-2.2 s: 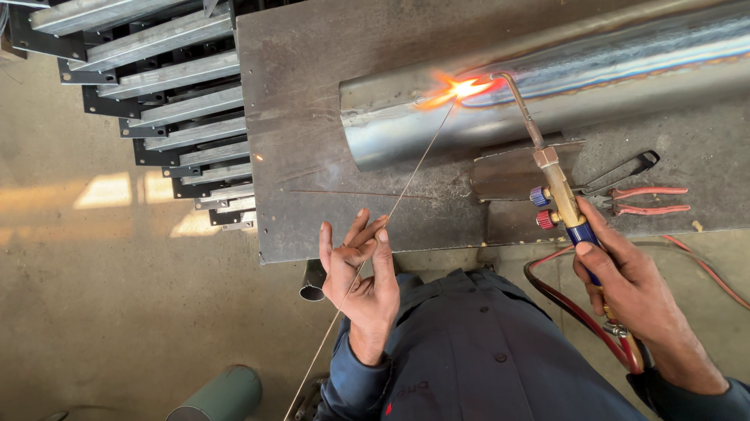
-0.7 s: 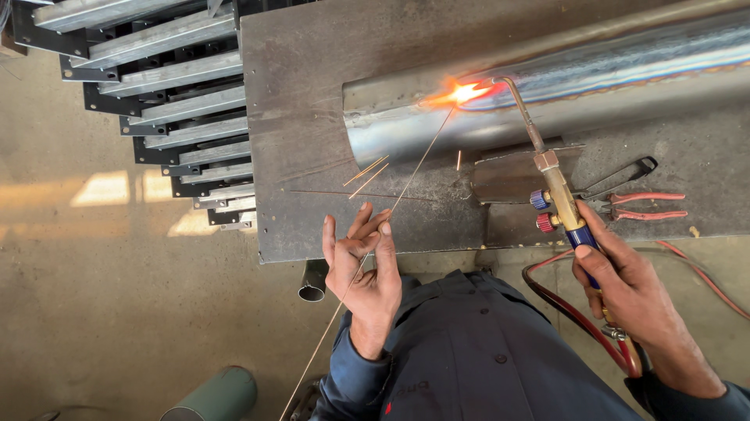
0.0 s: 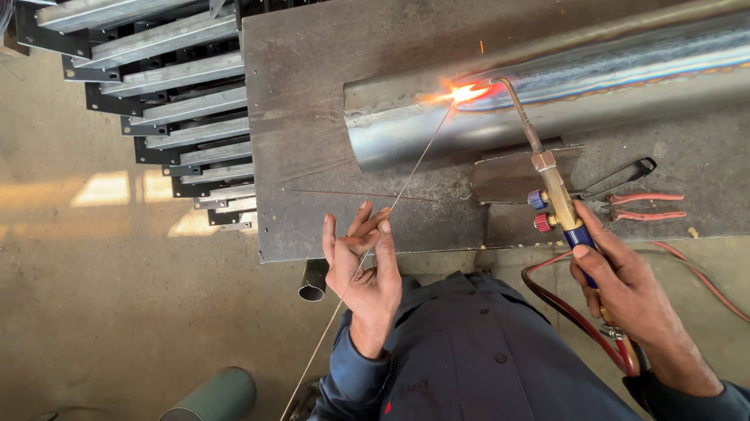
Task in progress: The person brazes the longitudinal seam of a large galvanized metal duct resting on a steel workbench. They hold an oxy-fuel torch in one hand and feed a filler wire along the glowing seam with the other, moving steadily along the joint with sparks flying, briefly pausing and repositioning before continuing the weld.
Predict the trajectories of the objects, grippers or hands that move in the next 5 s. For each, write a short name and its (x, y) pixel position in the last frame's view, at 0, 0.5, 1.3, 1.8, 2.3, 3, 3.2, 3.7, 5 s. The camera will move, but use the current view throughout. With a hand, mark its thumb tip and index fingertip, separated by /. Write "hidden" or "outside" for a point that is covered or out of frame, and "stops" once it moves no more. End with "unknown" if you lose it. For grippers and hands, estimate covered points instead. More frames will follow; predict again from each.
brass oxy-fuel torch with blue handle: (560, 200) (565, 204) (554, 196) (552, 196) (552, 195) (547, 194) stops
thin filler wire: (367, 256) (355, 275) (350, 269) (347, 266) (347, 265) (346, 264) (345, 265) (342, 270) (340, 269)
left hand: (383, 225)/(375, 245) (385, 225)/(374, 236) (366, 242)/(359, 254) (363, 239)/(356, 249) (366, 235)/(357, 247) (365, 231)/(357, 244) (363, 233)/(355, 246) (362, 234)/(353, 247) (364, 228)/(356, 242)
right hand: (577, 248)/(578, 206) (587, 259)/(582, 211) (571, 248)/(571, 202) (568, 247)/(569, 201) (567, 247)/(568, 201) (563, 245)/(562, 200) stops

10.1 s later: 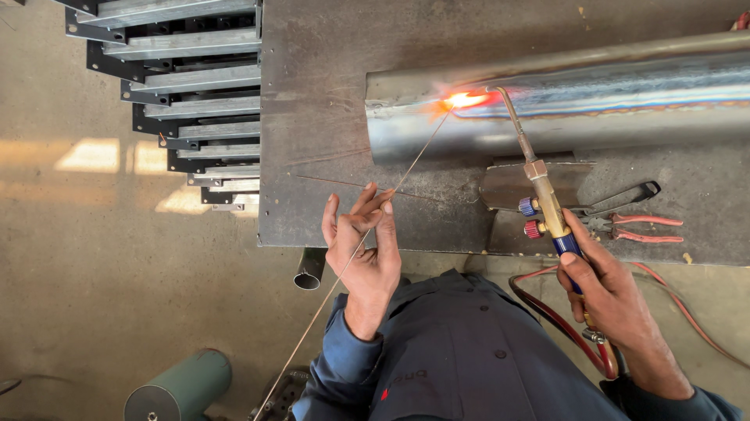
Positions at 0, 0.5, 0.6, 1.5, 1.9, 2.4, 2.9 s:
brass oxy-fuel torch with blue handle: (550, 208) (557, 212) (556, 214) (517, 211) (494, 228) (514, 260) (535, 337)
thin filler wire: (348, 263) (359, 238) (364, 228) (323, 222) (301, 215) (268, 255) (249, 308)
left hand: (387, 206)/(379, 224) (382, 207)/(376, 216) (381, 205)/(376, 216) (317, 243)/(326, 241) (281, 258)/(286, 257) (261, 276)/(267, 274) (261, 305)/(267, 291)
right hand: (564, 257)/(563, 213) (570, 269)/(569, 220) (568, 271)/(566, 223) (508, 265)/(515, 233) (469, 280)/(490, 245) (489, 313)/(508, 277) (506, 388)/(525, 350)

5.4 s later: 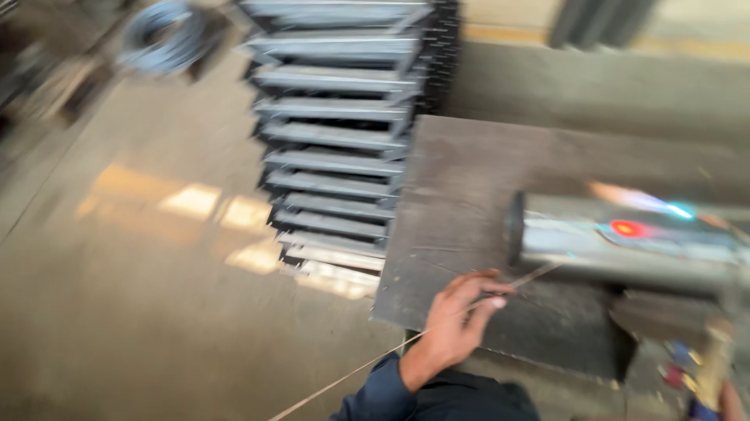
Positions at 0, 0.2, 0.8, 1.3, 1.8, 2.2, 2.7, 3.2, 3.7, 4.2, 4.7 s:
brass oxy-fuel torch with blue handle: (712, 368) (671, 355) (660, 362) (664, 365) (664, 364) (662, 363) (658, 352) (653, 362) (646, 364) stops
thin filler wire: (422, 333) (441, 307) (437, 289) (457, 286) (481, 278) (489, 274) (453, 286) (472, 269) (465, 270) stops
left hand: (498, 300)/(504, 287) (484, 291)/(492, 282) (464, 282)/(457, 283) (467, 283)/(460, 282) (470, 286)/(478, 283) (483, 281)/(484, 276) (475, 280)/(468, 280) (456, 278)/(447, 278) (445, 278)/(435, 279) stops
right hand: (675, 379)/(694, 341) (662, 413)/(683, 377) outside/(673, 388) outside/(677, 395) (644, 418)/(671, 387) (646, 418)/(671, 384) (653, 416)/(668, 379) outside/(664, 389) outside/(658, 389) outside/(651, 389) outside/(651, 387)

